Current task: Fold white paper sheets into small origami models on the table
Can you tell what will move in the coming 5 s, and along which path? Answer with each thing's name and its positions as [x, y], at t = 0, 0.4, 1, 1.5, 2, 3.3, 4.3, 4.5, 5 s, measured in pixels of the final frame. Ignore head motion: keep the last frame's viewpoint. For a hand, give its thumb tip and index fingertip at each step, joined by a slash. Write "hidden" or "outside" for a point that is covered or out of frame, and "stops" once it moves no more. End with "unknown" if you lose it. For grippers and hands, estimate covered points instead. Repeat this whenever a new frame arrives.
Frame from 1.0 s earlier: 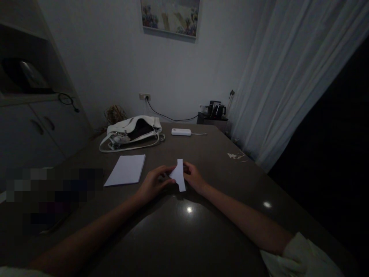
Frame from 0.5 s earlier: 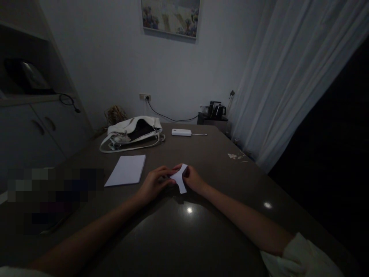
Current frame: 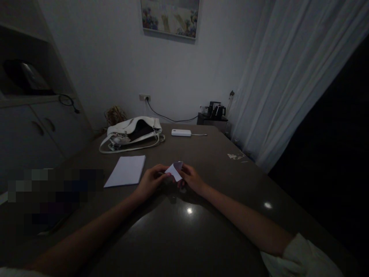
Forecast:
folded white origami paper: [175, 172] [171, 165] [172, 168] [174, 174] [175, 175] [177, 180] [175, 174] stops
left hand: [171, 174]/[173, 171] [169, 169]/[170, 169] [171, 170]/[171, 172] [176, 177]/[173, 184] [172, 176]/[172, 174] [172, 180]/[173, 178] [166, 171]/[173, 169] [170, 174]/[174, 170] [171, 173]/[172, 174]
right hand: [176, 169]/[172, 169] [176, 172]/[174, 168] [176, 172]/[179, 162] [177, 170]/[177, 172] [175, 173]/[176, 175] [179, 175]/[181, 179] [181, 166]/[179, 170] [181, 164]/[176, 163] [180, 167]/[175, 165]

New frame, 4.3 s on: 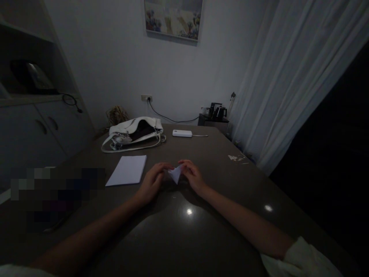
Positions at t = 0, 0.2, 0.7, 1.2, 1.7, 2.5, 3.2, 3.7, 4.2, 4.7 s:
folded white origami paper: [175, 174] [176, 174] [176, 175] [175, 176] [176, 180] [175, 182] [176, 179] [173, 177] stops
left hand: [166, 171]/[174, 170] [170, 174]/[175, 170] [171, 174]/[172, 174] [173, 176]/[171, 169] [173, 177]/[173, 175] [175, 178]/[173, 180] [173, 175]/[173, 173] [172, 175]/[171, 172] [175, 177]/[175, 167] [172, 173]/[171, 165]
right hand: [181, 166]/[179, 171] [182, 165]/[177, 163] [180, 167]/[176, 166] [178, 170]/[178, 172] [176, 173]/[175, 173] [177, 176]/[176, 175] [178, 174]/[174, 173] [177, 171]/[175, 174] [176, 173]/[175, 171] [174, 174]/[174, 172]

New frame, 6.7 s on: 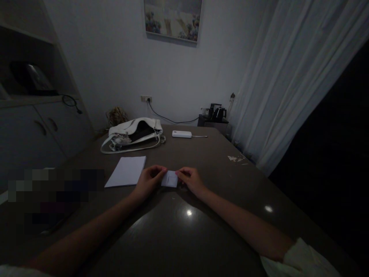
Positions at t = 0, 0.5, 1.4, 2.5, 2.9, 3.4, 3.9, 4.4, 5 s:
folded white origami paper: [170, 179] [170, 181] [170, 181] [174, 181] [171, 173] [173, 174] [173, 172] stops
right hand: [176, 173]/[175, 175] [177, 173]/[177, 177] [174, 173]/[177, 180] [172, 178]/[175, 185] [174, 174]/[175, 183] [171, 181]/[170, 183] [173, 176]/[172, 179] [177, 172]/[179, 180] [177, 173]/[179, 180]

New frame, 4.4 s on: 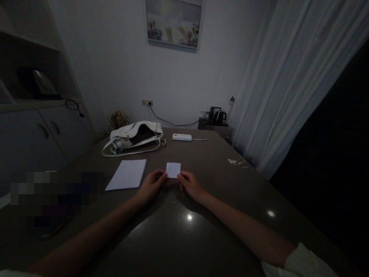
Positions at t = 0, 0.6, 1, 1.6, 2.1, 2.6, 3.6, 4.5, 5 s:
folded white origami paper: [174, 170] [173, 172] [176, 170] [177, 170] [171, 178] [174, 187] [173, 174] stops
left hand: [169, 173]/[168, 175] [170, 175]/[169, 177] [169, 174]/[169, 174] [169, 174]/[168, 183] [170, 175]/[169, 175] [174, 181]/[170, 184] [173, 179]/[172, 178] [169, 177]/[173, 172] [169, 175]/[172, 170]
right hand: [177, 175]/[179, 183] [177, 176]/[179, 183] [179, 174]/[182, 182] [180, 174]/[182, 181] [176, 183]/[179, 189] [175, 177]/[178, 187] [175, 175]/[175, 186] [176, 178]/[176, 181] [179, 176]/[178, 171]

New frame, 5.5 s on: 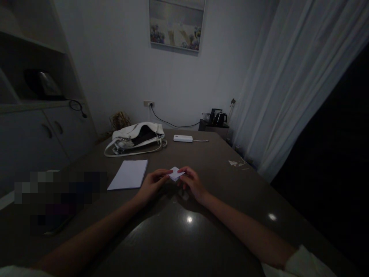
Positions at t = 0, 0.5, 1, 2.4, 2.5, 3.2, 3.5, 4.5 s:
folded white origami paper: [176, 174] [175, 175] [174, 176] [178, 179] [178, 179] [177, 182] [176, 183] [174, 180]
left hand: [170, 176]/[173, 173] [170, 174]/[172, 172] [171, 174]/[172, 173] [172, 178]/[173, 177] [172, 177]/[172, 177] [175, 180]/[176, 178] [174, 180]/[175, 180] [172, 177]/[171, 178]
right hand: [181, 177]/[179, 173] [179, 174]/[181, 171] [179, 173]/[180, 173] [179, 174]/[179, 174] [179, 174]/[179, 174] [176, 178]/[177, 177] [176, 177]/[176, 176] [178, 174]/[179, 181]

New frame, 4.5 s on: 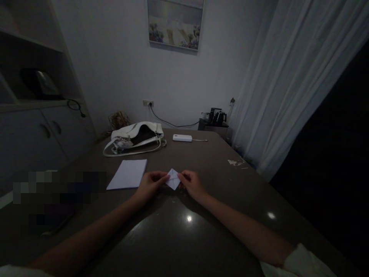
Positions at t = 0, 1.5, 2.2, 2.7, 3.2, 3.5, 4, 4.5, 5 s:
left hand: [171, 176]/[170, 177] [173, 178]/[170, 185] [170, 174]/[167, 183] [171, 175]/[169, 182] [172, 177]/[172, 174] [171, 178]/[170, 172] [172, 179]/[171, 169] [173, 179]/[172, 169] [173, 178]/[175, 173]
right hand: [177, 174]/[178, 180] [173, 180]/[176, 185] [179, 171]/[176, 178] [179, 172]/[178, 182] [177, 175]/[177, 175] [176, 178]/[174, 172] [175, 179]/[174, 170] [176, 177]/[175, 172] [178, 174]/[177, 171]

